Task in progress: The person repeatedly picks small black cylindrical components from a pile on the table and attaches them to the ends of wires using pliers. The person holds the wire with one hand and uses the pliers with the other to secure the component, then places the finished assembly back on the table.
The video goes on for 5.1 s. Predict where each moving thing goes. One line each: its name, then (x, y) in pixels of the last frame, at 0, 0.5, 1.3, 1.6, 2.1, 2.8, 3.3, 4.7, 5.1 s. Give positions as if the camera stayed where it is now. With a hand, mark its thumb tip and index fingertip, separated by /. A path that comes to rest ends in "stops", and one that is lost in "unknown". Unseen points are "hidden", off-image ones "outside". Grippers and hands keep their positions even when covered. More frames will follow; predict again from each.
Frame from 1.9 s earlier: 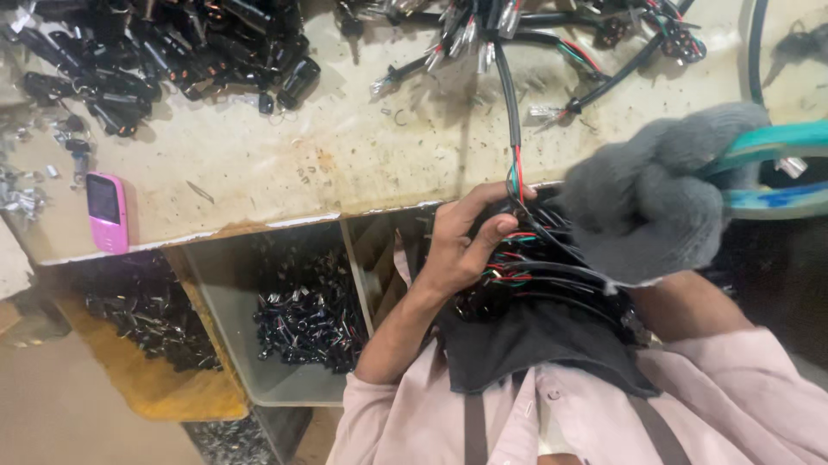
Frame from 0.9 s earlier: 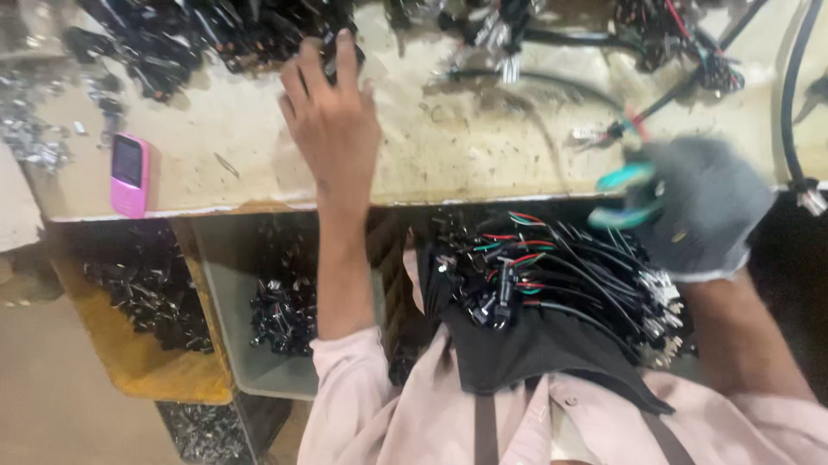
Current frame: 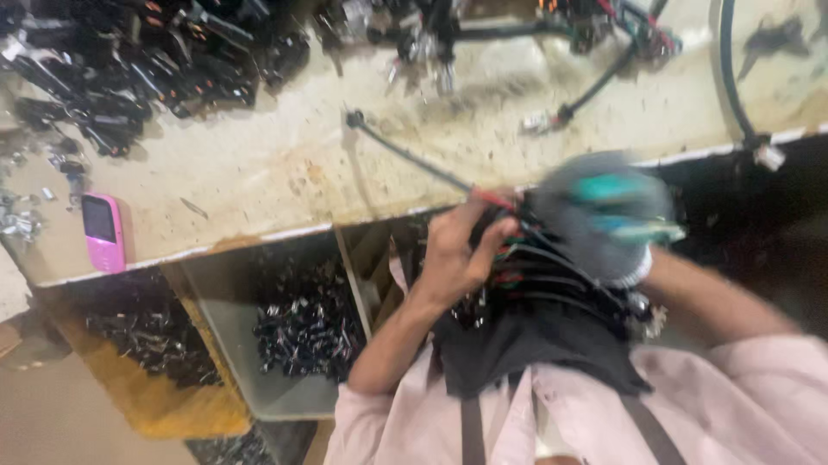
teal-handled pliers: (618, 209) (777, 201) (563, 129) (581, 148) (585, 143) (720, 175) (702, 119) (823, 218) (763, 208)
black cable with coloured wires: (427, 168) (449, 207) hidden hidden hidden hidden hidden hidden hidden
black cylindrical component: (489, 225) (508, 254) hidden hidden hidden hidden hidden hidden hidden
black cable with coloured wires: hidden hidden (536, 37) (546, 44) (560, 54) (515, 119) (524, 125) (510, 122) (506, 111)
black cylindrical component: hidden hidden (240, 28) (357, 105) (504, 210) (506, 219) (508, 236) (502, 244) (503, 233)
left hand: (513, 224)/(511, 197) (536, 256)/(536, 220) (317, 67)/(292, 38) (356, 107)/(344, 73) (517, 232)/(522, 199) (516, 224)/(527, 196) (517, 244)/(518, 213) (523, 253)/(531, 204) (516, 245)/(518, 211)
right hand: (543, 221)/(543, 194) (647, 210)/(635, 203) (560, 117)/(587, 99) (586, 147)/(608, 116) (590, 153)/(615, 140) (602, 190)/(605, 186) (576, 176)/(573, 160) (634, 229)/(642, 212) (595, 201)/(596, 193)

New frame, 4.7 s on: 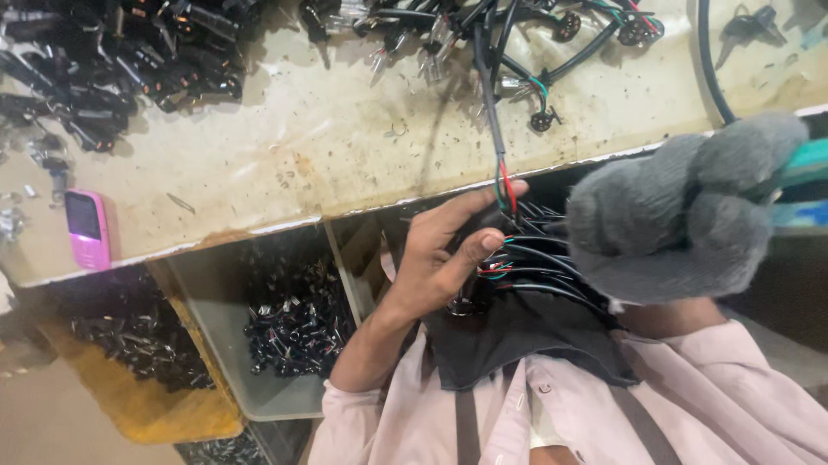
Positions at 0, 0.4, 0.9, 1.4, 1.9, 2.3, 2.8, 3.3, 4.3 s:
teal-handled pliers: (796, 191) (737, 182) outside (523, 33) (513, 88) (603, 48) (520, 111) (509, 223) outside
black cable with coloured wires: (490, 103) (488, 94) (650, 139) hidden hidden hidden hidden hidden hidden
black cylindrical component: hidden hidden hidden hidden hidden (244, 113) (461, 183) (477, 182) hidden
black cable with coloured wires: hidden hidden hidden hidden hidden hidden (493, 26) (504, 67) (611, 154)
left hand: (505, 236)/(513, 188) (500, 230)/(502, 196) (555, 253)/(611, 216) (168, 16)/outside (278, 88)/(243, 62) (280, 93)/(247, 86) (491, 206)/(502, 164) (504, 182)/(504, 139) (603, 287)/(654, 193)
right hand: (613, 208)/(621, 192) (573, 180)/(576, 173) outside (531, 12)/outside (537, 89)/(518, 47) (588, 55)/(604, 15) (542, 107)/(536, 75) (508, 210)/(493, 188) outside

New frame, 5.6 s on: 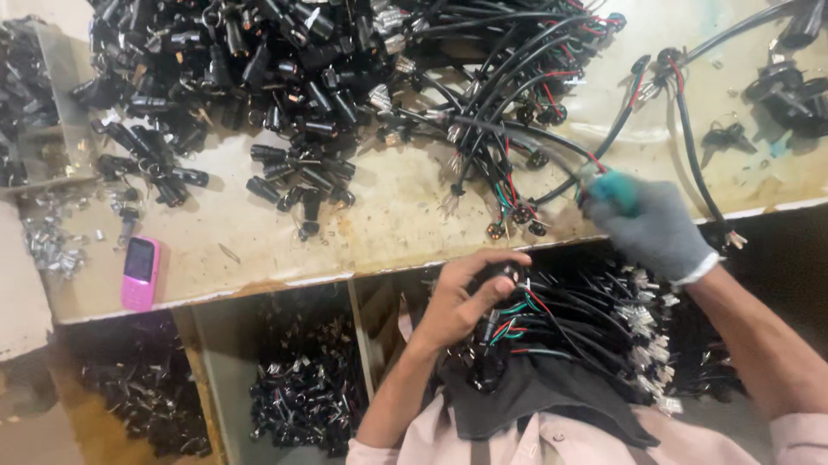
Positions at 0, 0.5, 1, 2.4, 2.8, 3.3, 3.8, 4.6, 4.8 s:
teal-handled pliers: (611, 191) (698, 252) (543, 57) (595, 278) (606, 294) (546, 312) (776, 278) (559, 232) (557, 230)
black cable with coloured wires: (530, 132) (454, 221) (583, 314) hidden hidden hidden hidden hidden hidden
black cable with coloured wires: hidden hidden hidden (488, 178) (485, 199) (463, 207) (465, 234) hidden hidden
black cylindrical component: hidden hidden hidden (506, 271) (496, 259) (505, 276) (509, 292) hidden hidden
left hand: (513, 278)/(521, 256) (520, 282)/(520, 260) (508, 336)/(520, 285) (517, 282)/(525, 255) (511, 262)/(521, 244) (520, 279)/(518, 258) (517, 297)/(530, 279) (340, 183)/(344, 162) (333, 180)/(325, 161)
right hand: (579, 215)/(579, 198) (567, 249)/(572, 249) (546, 76)/(554, 25) (554, 263)/(550, 233) (548, 310)/(532, 283) (531, 294)/(528, 278) (598, 273)/(605, 259) (580, 235)/(575, 209) (570, 237)/(576, 221)

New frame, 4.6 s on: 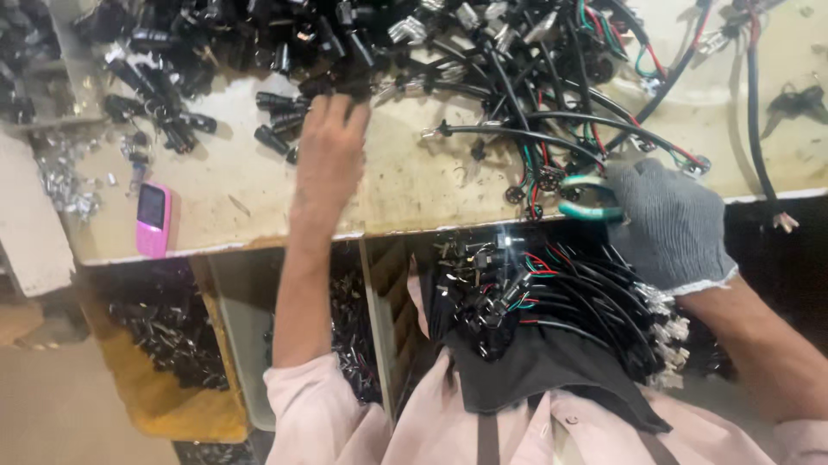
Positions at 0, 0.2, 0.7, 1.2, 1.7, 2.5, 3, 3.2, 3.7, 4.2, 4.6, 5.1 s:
teal-handled pliers: (590, 199) (588, 196) (608, 272) (814, 244) (589, 166) (613, 176) (625, 181) (632, 170) (556, 298) (693, 194) (546, 187) (616, 145)
black cylindrical component: hidden (319, 120) (519, 242) (526, 255) (523, 251) (493, 252) (517, 244) (517, 244) hidden hidden hidden hidden
black cable with coloured wires: (585, 90) (587, 95) (570, 114) (557, 125) (571, 109) (468, 161) (462, 149) stops
black cable with coloured wires: (608, 123) (608, 123) (630, 179) (426, 132) (434, 134) (417, 184) (417, 184) (417, 184) (417, 184) (417, 184) (417, 184) (501, 72)
black cylindrical component: hidden hidden hidden hidden hidden hidden (282, 151) (283, 161) (502, 255) (517, 272) (497, 256) hidden
black cable with coloured wires: hidden hidden hidden hidden hidden hidden (612, 70) (611, 73) (497, 144) (520, 152) hidden hidden
left hand: (357, 134)/(361, 111) (348, 129)/(339, 108) (524, 248)/(534, 226) (545, 253)/(556, 231) (532, 257)/(549, 236) (576, 298)/(617, 266) (337, 161)/(304, 134) (313, 164)/(288, 142) (523, 256)/(535, 227) (542, 279)/(541, 240) (518, 310)/(521, 288) (293, 177)/(248, 145)
right hand: (614, 203)/(612, 174) (601, 205)/(611, 187) (568, 261)/(569, 222) (643, 245)/(647, 239) (563, 195)/(553, 185) (609, 176)/(612, 157) (626, 186)/(645, 165) (627, 163)/(648, 151) (546, 284)/(519, 244) (595, 207)/(570, 187) (457, 204)/(450, 183) (558, 152)/(583, 99)

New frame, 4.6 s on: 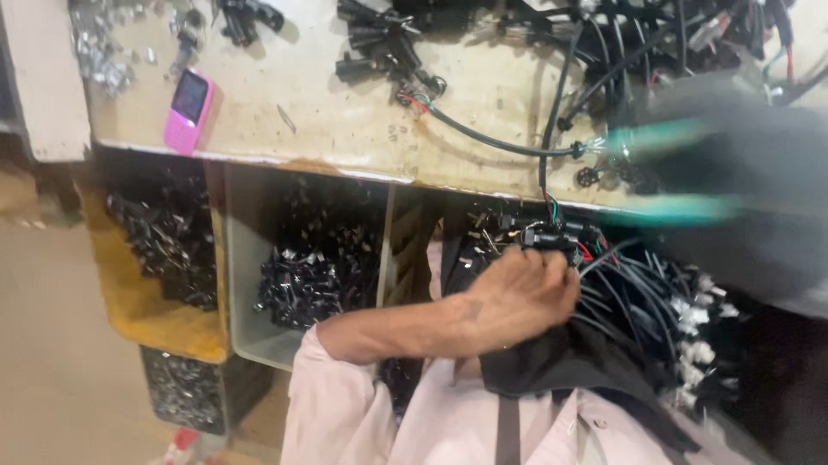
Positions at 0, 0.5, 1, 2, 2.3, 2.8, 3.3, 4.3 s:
teal-handled pliers: (660, 174) (778, 142) (714, 178) (658, 258) (606, 292) (683, 249) outside (655, 230)
black cable with coloured wires: (489, 141) (654, 32) hidden hidden hidden hidden hidden hidden
black cylindrical component: hidden hidden (461, 133) (575, 242) (570, 242) (598, 261) (581, 283) hidden
black cable with coloured wires: hidden hidden (697, 84) (584, 125) (582, 139) (587, 153) (588, 175) hidden
left hand: (559, 299)/(566, 278) (356, 103)/(321, 53) (460, 123)/(478, 107) (595, 248)/(598, 226) (594, 255)/(604, 236) (604, 260)/(612, 233) (607, 286)/(617, 242) (430, 56)/(394, 12)
right hand: (549, 170)/(545, 147) (696, 136)/(762, 79) (713, 186)/(752, 156) (611, 258)/(615, 216) (595, 291)/(598, 251) (630, 244)/(634, 241) (655, 253)/(656, 236) (677, 239)/(677, 203)

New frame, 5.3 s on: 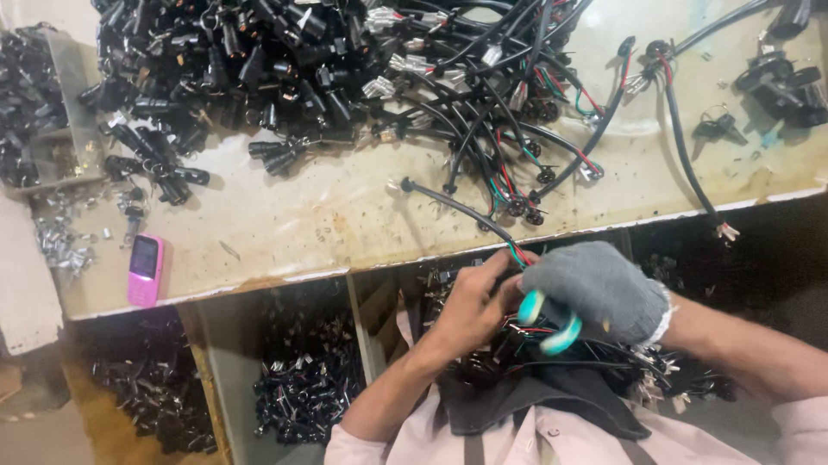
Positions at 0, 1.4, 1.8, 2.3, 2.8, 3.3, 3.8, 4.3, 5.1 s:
teal-handled pliers: (547, 323) (552, 215) (533, 223) (505, 320) (553, 257) (607, 147) (546, 213) (567, 201) (605, 327)
black cylindrical component: hidden hidden (342, 148) (480, 266) (491, 267) (491, 287) hidden hidden hidden
black cable with coloured wires: hidden hidden (504, 141) (480, 173) (494, 166) (500, 199) hidden hidden hidden
black cylindrical component: hidden hidden hidden hidden hidden hidden hidden (344, 95) (494, 267)
black cable with coloured wires: hidden hidden hidden hidden hidden hidden hidden (530, 157) (519, 202)
left hand: (530, 276)/(538, 263) (342, 176)/(353, 133) (351, 167)/(334, 140) (505, 272)/(512, 250) (515, 271)/(512, 252) (513, 301)/(510, 243) (484, 335)/(487, 326) (339, 117)/(350, 100) (504, 284)/(506, 254)
right hand: (539, 307)/(523, 292) (553, 211)/(565, 196) (569, 224)/(559, 204) (523, 299)/(520, 290) (541, 255)/(543, 241) (562, 185)/(562, 169) (554, 216)/(559, 201) (566, 213)/(577, 185) (556, 291)/(555, 279)

